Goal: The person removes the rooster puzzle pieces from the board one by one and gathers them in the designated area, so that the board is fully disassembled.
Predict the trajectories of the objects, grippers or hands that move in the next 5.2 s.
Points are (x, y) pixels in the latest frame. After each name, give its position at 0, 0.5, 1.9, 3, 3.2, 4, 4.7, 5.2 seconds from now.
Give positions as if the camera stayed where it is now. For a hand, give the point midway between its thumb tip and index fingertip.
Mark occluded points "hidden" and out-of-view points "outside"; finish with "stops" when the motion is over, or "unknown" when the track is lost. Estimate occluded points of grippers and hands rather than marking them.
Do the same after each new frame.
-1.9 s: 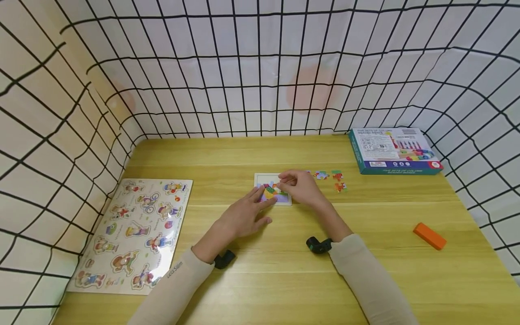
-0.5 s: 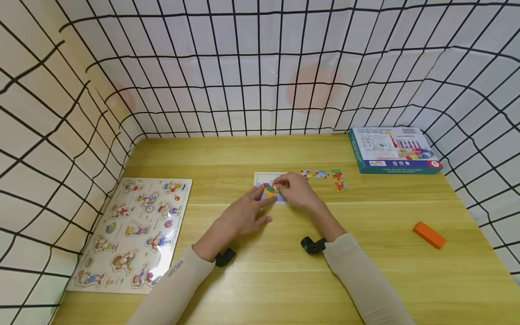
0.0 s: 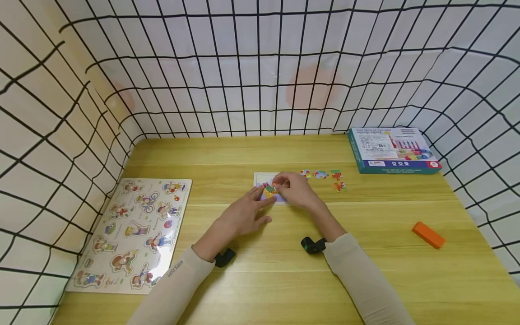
green and orange puzzle piece: (271, 190) (270, 189) (311, 185) (323, 188) stops
right hand: (278, 185) (276, 186) (316, 178) (327, 183) (327, 185) (327, 175) (292, 177) (279, 178)

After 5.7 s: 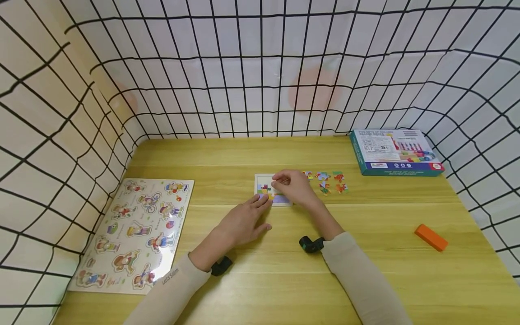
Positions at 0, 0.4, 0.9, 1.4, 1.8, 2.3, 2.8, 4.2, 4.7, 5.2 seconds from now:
blue multicolored puzzle piece: (263, 188) (263, 188) (263, 188) (263, 188) (263, 188) (264, 187) (265, 187) (307, 185) stops
right hand: (275, 182) (272, 183) (272, 184) (272, 186) (272, 185) (270, 187) (273, 184) (314, 183) stops

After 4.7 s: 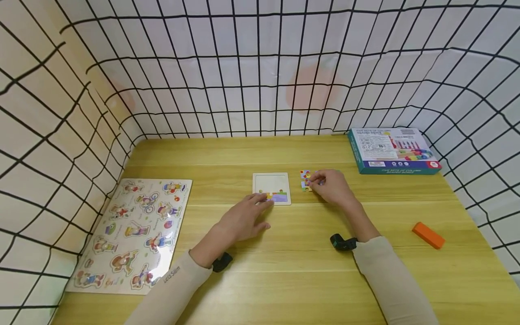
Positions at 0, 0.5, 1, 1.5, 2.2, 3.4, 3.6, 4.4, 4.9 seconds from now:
right hand: (314, 183) (313, 185) (315, 179) (307, 180) (290, 188) (286, 192) stops

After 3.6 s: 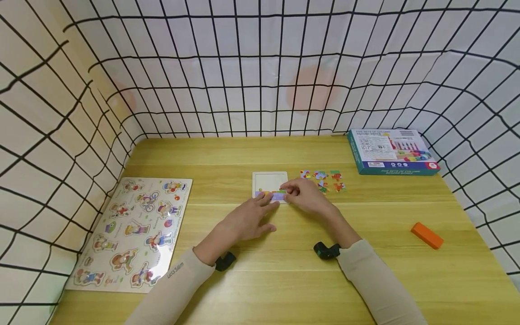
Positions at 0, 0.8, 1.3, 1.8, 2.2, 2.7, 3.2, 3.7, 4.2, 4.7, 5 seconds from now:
purple corner puzzle piece with green top: (279, 196) (279, 195) (279, 194) (281, 194) (295, 190) (324, 190) (347, 198) (345, 203) stops
right hand: (286, 192) (286, 191) (284, 193) (286, 192) (297, 190) (329, 189) (351, 197) (349, 202) (350, 202) (349, 200) (342, 195)

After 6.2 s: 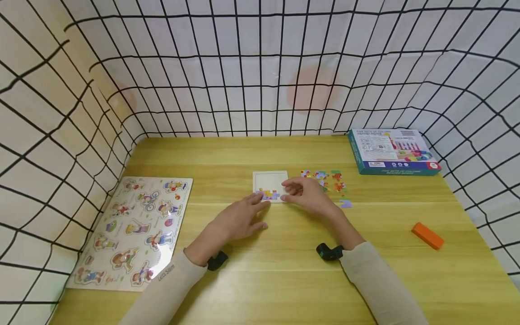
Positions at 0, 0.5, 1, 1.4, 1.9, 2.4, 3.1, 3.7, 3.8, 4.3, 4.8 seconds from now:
purple and yellow puzzle piece: (271, 195) (271, 195) (270, 195) (271, 195) (270, 194) (271, 194) (272, 195) (279, 193) (283, 193) (318, 193) (328, 199)
right hand: (285, 192) (280, 193) (278, 194) (278, 196) (277, 196) (279, 195) (279, 194) (285, 190) (291, 191) (326, 191) (335, 196)

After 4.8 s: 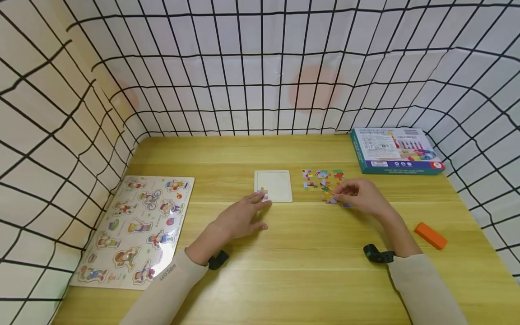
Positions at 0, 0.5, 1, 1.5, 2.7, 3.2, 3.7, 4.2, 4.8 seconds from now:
right hand: (337, 196) (337, 199) (337, 199) (332, 191) (278, 187) (270, 190) stops

